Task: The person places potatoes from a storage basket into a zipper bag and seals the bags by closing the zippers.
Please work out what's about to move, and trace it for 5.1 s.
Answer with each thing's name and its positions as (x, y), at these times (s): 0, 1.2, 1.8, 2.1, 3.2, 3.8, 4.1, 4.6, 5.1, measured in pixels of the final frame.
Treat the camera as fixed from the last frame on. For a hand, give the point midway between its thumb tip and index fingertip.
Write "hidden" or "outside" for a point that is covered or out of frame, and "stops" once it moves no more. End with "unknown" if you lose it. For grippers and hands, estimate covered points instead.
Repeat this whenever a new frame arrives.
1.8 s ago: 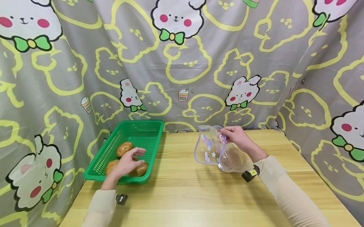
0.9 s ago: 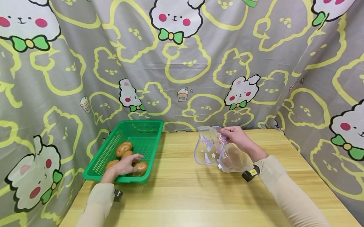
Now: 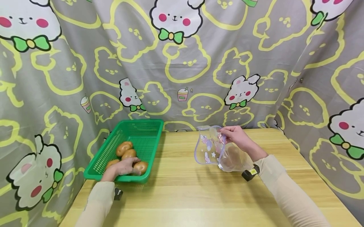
brown potato: (139, 168) (141, 151) (157, 142) (171, 144) (201, 145) (205, 151) (206, 151) (217, 153) (217, 153)
left hand: (141, 169) (143, 150) (158, 141) (173, 143) (203, 143) (207, 148) (207, 148) (206, 147) (197, 146)

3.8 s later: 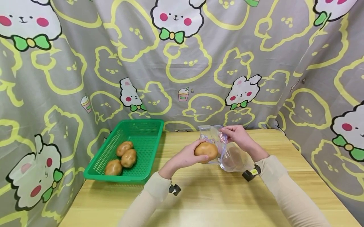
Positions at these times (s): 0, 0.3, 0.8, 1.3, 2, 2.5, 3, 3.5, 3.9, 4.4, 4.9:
brown potato: (206, 152) (206, 152) (218, 154) stops
left hand: (208, 149) (207, 149) (206, 148) (197, 146) (152, 151) (137, 155) (133, 156) (132, 155) (132, 157) stops

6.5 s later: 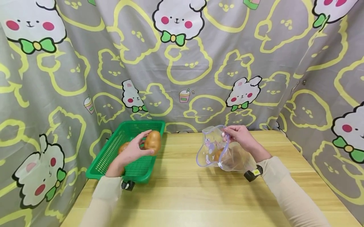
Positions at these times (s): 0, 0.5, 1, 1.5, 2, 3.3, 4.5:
brown potato: (152, 143) (173, 145) (196, 148) (205, 151) (211, 152) (209, 151) (209, 155)
left hand: (152, 141) (173, 144) (196, 147) (206, 150) (212, 152) (209, 146) (161, 148)

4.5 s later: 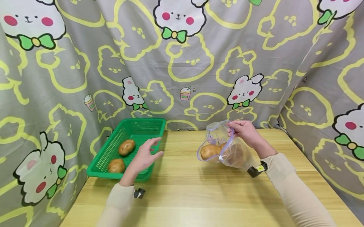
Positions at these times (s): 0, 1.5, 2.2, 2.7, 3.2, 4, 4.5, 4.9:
brown potato: (117, 166) (118, 167) (118, 166) (121, 165) (125, 160) (144, 141) (167, 142) (185, 144)
left hand: (162, 146) (123, 159) (122, 162) (124, 163) (127, 156) (145, 138) (170, 139) (187, 141)

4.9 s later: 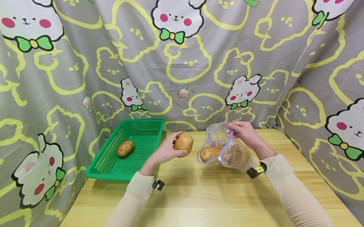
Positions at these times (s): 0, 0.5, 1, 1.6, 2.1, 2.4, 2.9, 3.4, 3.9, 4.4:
brown potato: (183, 144) (198, 146) (206, 146) (210, 145) (212, 147) (214, 145) (218, 144) (225, 150) stops
left hand: (185, 142) (200, 144) (207, 144) (212, 144) (213, 146) (214, 145) (218, 145) (216, 143) (210, 142) (188, 132)

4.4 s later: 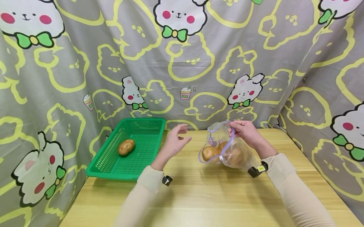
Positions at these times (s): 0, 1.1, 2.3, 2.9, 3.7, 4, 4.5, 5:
brown potato: (126, 147) (126, 147) (128, 146) (130, 148) (135, 150) (137, 148) (143, 137) (162, 135)
left hand: (190, 132) (138, 126) (127, 142) (130, 147) (135, 149) (138, 146) (145, 136) (164, 133)

